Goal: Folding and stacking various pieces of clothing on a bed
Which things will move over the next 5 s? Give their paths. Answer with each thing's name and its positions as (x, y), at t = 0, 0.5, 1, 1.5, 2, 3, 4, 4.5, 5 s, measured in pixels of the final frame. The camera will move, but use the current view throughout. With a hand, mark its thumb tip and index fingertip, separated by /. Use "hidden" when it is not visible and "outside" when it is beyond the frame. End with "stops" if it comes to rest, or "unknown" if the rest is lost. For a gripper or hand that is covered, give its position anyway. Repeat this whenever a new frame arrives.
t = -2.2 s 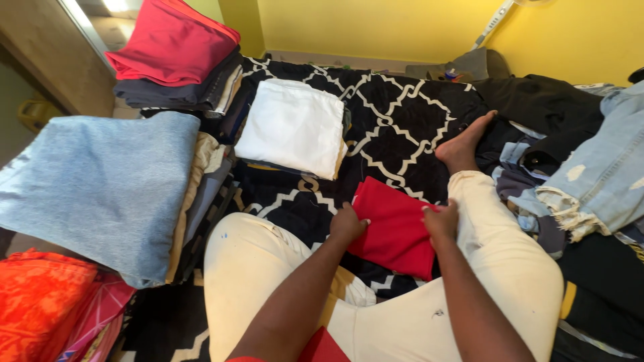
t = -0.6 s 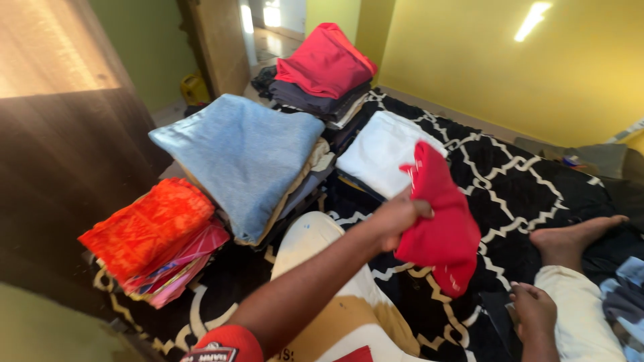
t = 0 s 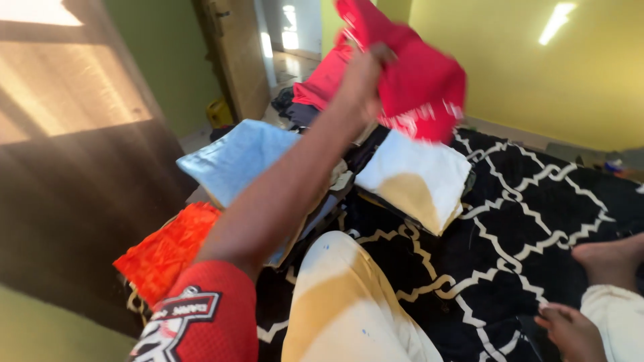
folded red shirt with white lettering: (411, 75) (356, 29) (348, 64) (354, 73) (362, 85) (349, 88) (338, 81) (334, 80) (330, 80)
stack of folded dark, tan and red clothes: (320, 101) (320, 101) (320, 101) (320, 101) (320, 101) (320, 101) (355, 112) (351, 115) (346, 114)
left hand: (397, 62)/(386, 55) (354, 28)/(355, 27) (339, 87)/(316, 71) (336, 96)/(304, 76) (383, 53)/(380, 29) (370, 88)/(348, 70) (355, 82)/(336, 60) (354, 81)/(336, 59) (348, 79)/(330, 60)
right hand: (541, 305)/(541, 308) (623, 255)/(602, 242) outside/(643, 200) outside outside/(635, 191) (393, 123)/(391, 130) (362, 133)/(375, 130) (365, 143)/(367, 137) (361, 139)/(362, 135)

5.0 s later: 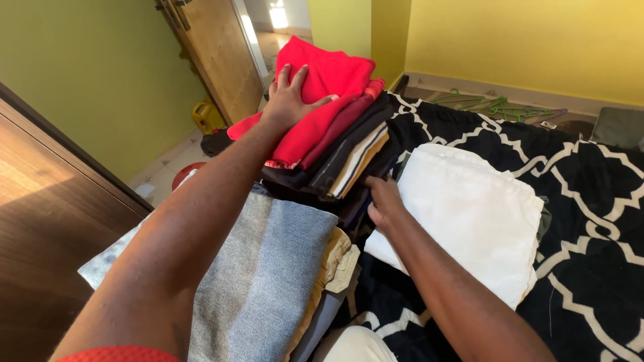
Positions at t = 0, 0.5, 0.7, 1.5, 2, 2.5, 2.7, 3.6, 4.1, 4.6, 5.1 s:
folded red shirt with white lettering: (307, 101) (303, 99) (299, 85) (301, 107) (291, 105) (316, 106) (316, 106) (316, 106) (316, 106) hidden hidden
stack of folded dark, tan and red clothes: (337, 159) (335, 159) (330, 150) (322, 176) (326, 169) (334, 174) (334, 174) (334, 174) (334, 174) (334, 174) hidden
left hand: (334, 98)/(304, 65) (327, 98)/(301, 64) (327, 84)/(298, 47) (342, 113)/(313, 69) (332, 103)/(296, 69) (338, 83)/(301, 56) (315, 53)/(300, 54) outside outside outside outside
right hand: (365, 181)/(366, 171) (358, 182)/(353, 171) (351, 171)/(341, 163) (326, 157)/(320, 160) (341, 170)/(341, 172) (418, 247)/(413, 244) (479, 279)/(472, 281) outside outside outside outside

